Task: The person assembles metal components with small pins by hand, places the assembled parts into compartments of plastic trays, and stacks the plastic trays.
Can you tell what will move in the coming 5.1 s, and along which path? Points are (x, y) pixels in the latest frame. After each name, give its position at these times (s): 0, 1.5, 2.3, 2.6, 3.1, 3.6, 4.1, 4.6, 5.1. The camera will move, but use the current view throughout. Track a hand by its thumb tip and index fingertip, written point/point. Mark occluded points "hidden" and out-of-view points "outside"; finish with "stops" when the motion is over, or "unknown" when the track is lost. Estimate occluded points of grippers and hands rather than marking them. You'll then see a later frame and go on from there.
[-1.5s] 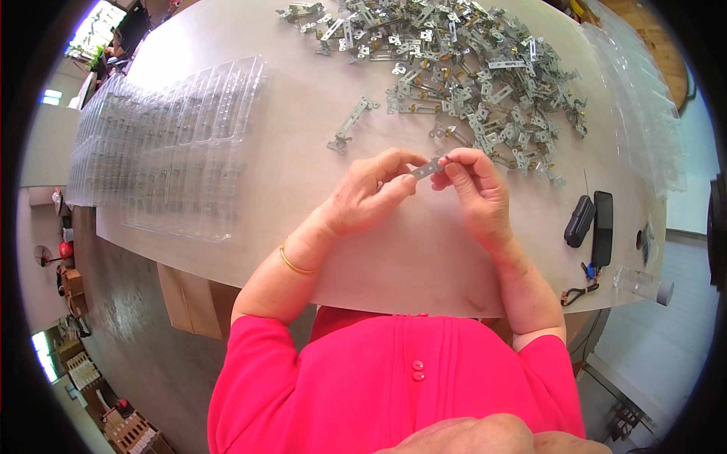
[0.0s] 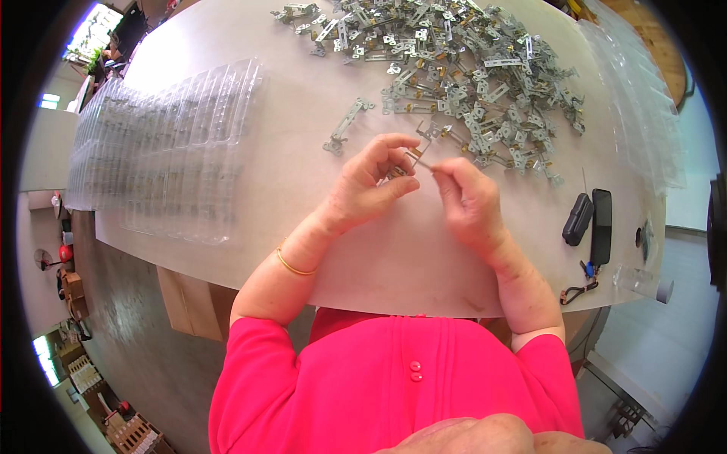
slotted metal bracket: (409, 158) (166, 172) (177, 180) (179, 187) hidden hidden hidden hidden hidden
slotted metal bracket: (348, 125) (348, 125) (348, 125) (348, 125) (372, 112) (387, 134) (380, 133) (386, 142) (394, 164)
thin metal pin: (423, 163) (436, 158) (429, 158) (429, 159) (427, 154) (406, 134) (404, 134) (403, 139) (427, 136)
left hand: (414, 185)/(417, 144) (173, 186)/(169, 187) (187, 178)/(178, 179) (283, 138)/(271, 135) (368, 117)/(362, 114) (381, 130)/(387, 135) (375, 131)/(379, 137) (380, 144)/(381, 141) (395, 160)/(395, 157)
right hand: (435, 180)/(433, 173) (441, 165)/(435, 160) (439, 166)/(433, 160) (434, 167)/(430, 160) (432, 166)/(428, 161) (414, 147)/(411, 143) (411, 146)/(409, 143) (412, 151)/(411, 136) (428, 146)/(426, 142)

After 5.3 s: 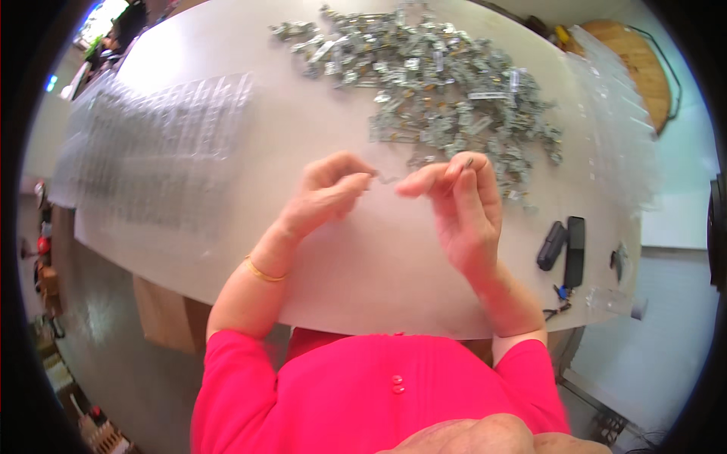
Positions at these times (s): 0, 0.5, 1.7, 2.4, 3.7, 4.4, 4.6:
slotted metal bracket: (374, 175) (350, 171) (350, 168) (380, 183) (357, 172) (368, 170) (377, 178)
thin metal pin: (468, 163) (611, 348) (388, 166) (392, 172) (400, 162) (387, 170) (383, 173)
left hand: (363, 180)/(367, 181) (346, 162)/(350, 168) (348, 157)/(353, 163) (370, 182)/(374, 183) (346, 152)/(364, 169) (368, 165)/(368, 183) (376, 180)/(374, 189)
right hand: (466, 176)/(449, 177) (570, 395)/(573, 373) (395, 177)/(396, 179) (402, 175)/(391, 178) (401, 174)/(399, 174) (396, 179)/(399, 174) (393, 184)/(395, 176)

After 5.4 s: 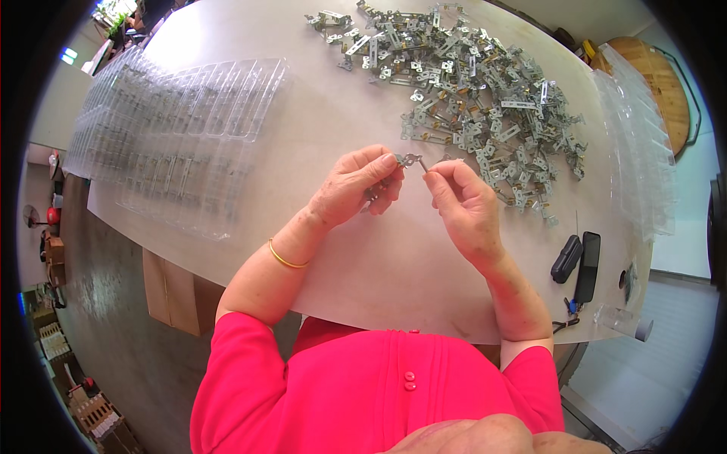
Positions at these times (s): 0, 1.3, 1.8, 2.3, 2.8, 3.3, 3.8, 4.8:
slotted metal bracket: (387, 176) (414, 176) (410, 162) (408, 170) (368, 134) (352, 126) (280, 86) (252, 80)
thin metal pin: (424, 166) (429, 165) (424, 166) (415, 175) (403, 183) (399, 185) (400, 182) (392, 183)
left hand: (389, 152)/(396, 176) (402, 180)/(402, 173) (403, 173)/(403, 168) (407, 181)/(402, 167) (368, 138)/(361, 141) (357, 135)/(347, 128) (281, 98)/(274, 97) (256, 80)/(248, 81)
right hand: (430, 177)/(430, 181) (438, 173)/(434, 171) (436, 177)/(438, 176) (427, 184)/(430, 183) (415, 193)/(416, 192) (408, 195)/(408, 192) stops

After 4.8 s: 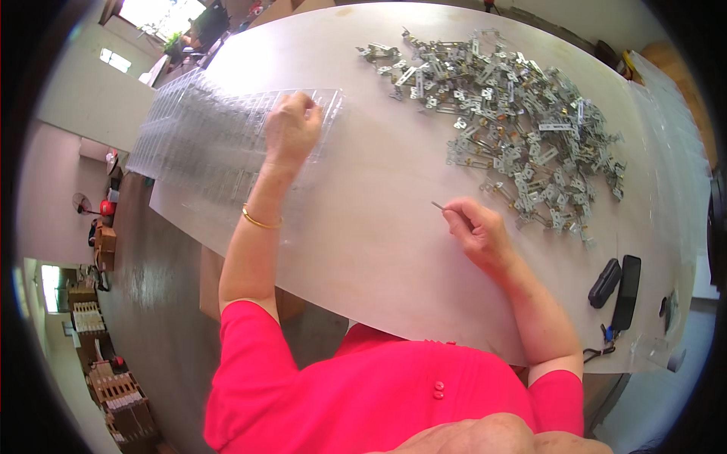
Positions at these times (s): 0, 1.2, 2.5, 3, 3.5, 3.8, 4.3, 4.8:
slotted metal bracket: hidden (428, 178) (444, 181) (457, 198) (435, 176) (436, 176) (440, 181) (445, 189)
thin metal pin: (437, 205) (450, 192) (462, 182) (488, 177) (463, 182) stops
left hand: (314, 108)/(307, 108) (414, 173)/(399, 168) (431, 194)/(443, 175) (442, 204)/(454, 190) (438, 189)/(436, 173) (436, 191)/(436, 172) (434, 192)/(440, 176) (435, 197)/(447, 182)
right hand: (449, 216)/(450, 212) (454, 206)/(453, 206) (466, 194)/(465, 186) (481, 188)/(480, 188) (467, 193)/(465, 198) (466, 193)/(466, 197) (473, 189)/(461, 183) (475, 192)/(459, 188)

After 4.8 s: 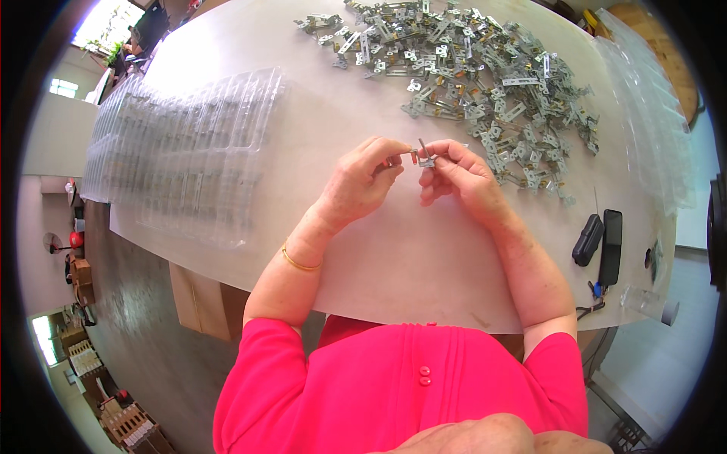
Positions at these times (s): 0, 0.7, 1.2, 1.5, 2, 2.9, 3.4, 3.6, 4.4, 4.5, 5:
slotted metal bracket: (406, 157) (398, 161) (413, 140) (384, 147) (397, 155) (395, 156) (402, 167) (410, 171) (401, 159) (404, 166) (407, 182)
thin metal pin: (424, 148) (427, 155) (455, 135) (435, 146) (414, 159) (415, 159) (414, 163) (423, 160) (418, 156) (415, 155) (427, 152)
left hand: (396, 167)/(407, 149) (401, 176)/(405, 160) (394, 155)/(406, 129) (377, 136)/(393, 142) (397, 154)/(399, 165) (395, 153)/(396, 167) (407, 172)/(402, 174) (412, 177)/(407, 179) (397, 158)/(398, 170) (402, 166)/(401, 174) (411, 189)/(403, 186)
right hand: (439, 157)/(422, 154) (431, 170)/(432, 162) (454, 145)/(448, 143) (439, 154)/(435, 154) (423, 172)/(424, 173) (421, 173)/(424, 173) (421, 172)/(420, 166) (424, 172)/(425, 167) (425, 166)/(422, 165) (426, 165)/(421, 165) (428, 166)/(422, 155)

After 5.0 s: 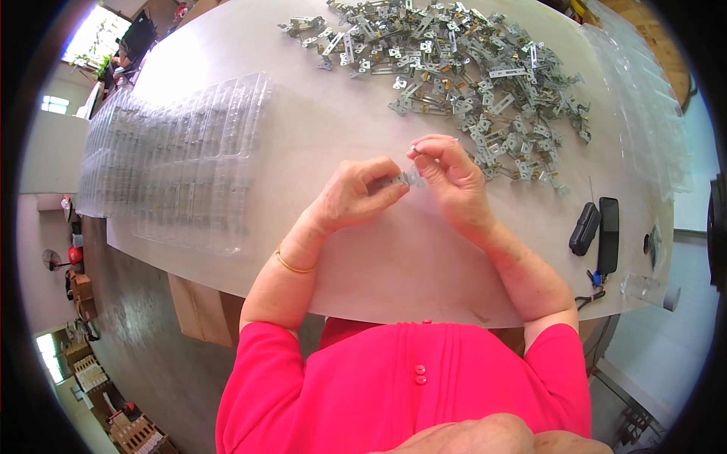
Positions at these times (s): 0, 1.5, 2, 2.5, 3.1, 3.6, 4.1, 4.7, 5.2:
slotted metal bracket: (396, 180) (396, 148) (373, 141) (381, 149) (372, 133) (247, 134) (206, 187) hidden hidden
thin metal pin: (415, 149) (394, 168) (403, 158) (408, 159) (411, 154) (411, 152) (408, 153) (389, 175) (375, 217)
left hand: (401, 187)/(392, 184) (397, 176)/(400, 142) (368, 150)/(372, 136) (375, 157)/(378, 141) (369, 140)/(363, 135) (246, 142)/(239, 141) (208, 193)/(204, 196) (225, 176)/(220, 174) (439, 145)/(442, 126)
right hand: (416, 163)/(410, 153) (410, 174)/(410, 170) (411, 168)/(412, 165) (415, 168)/(415, 165) (418, 164)/(416, 162) (418, 161)/(417, 160) (415, 161)/(415, 162) (402, 180)/(403, 176) (394, 217)/(394, 215)

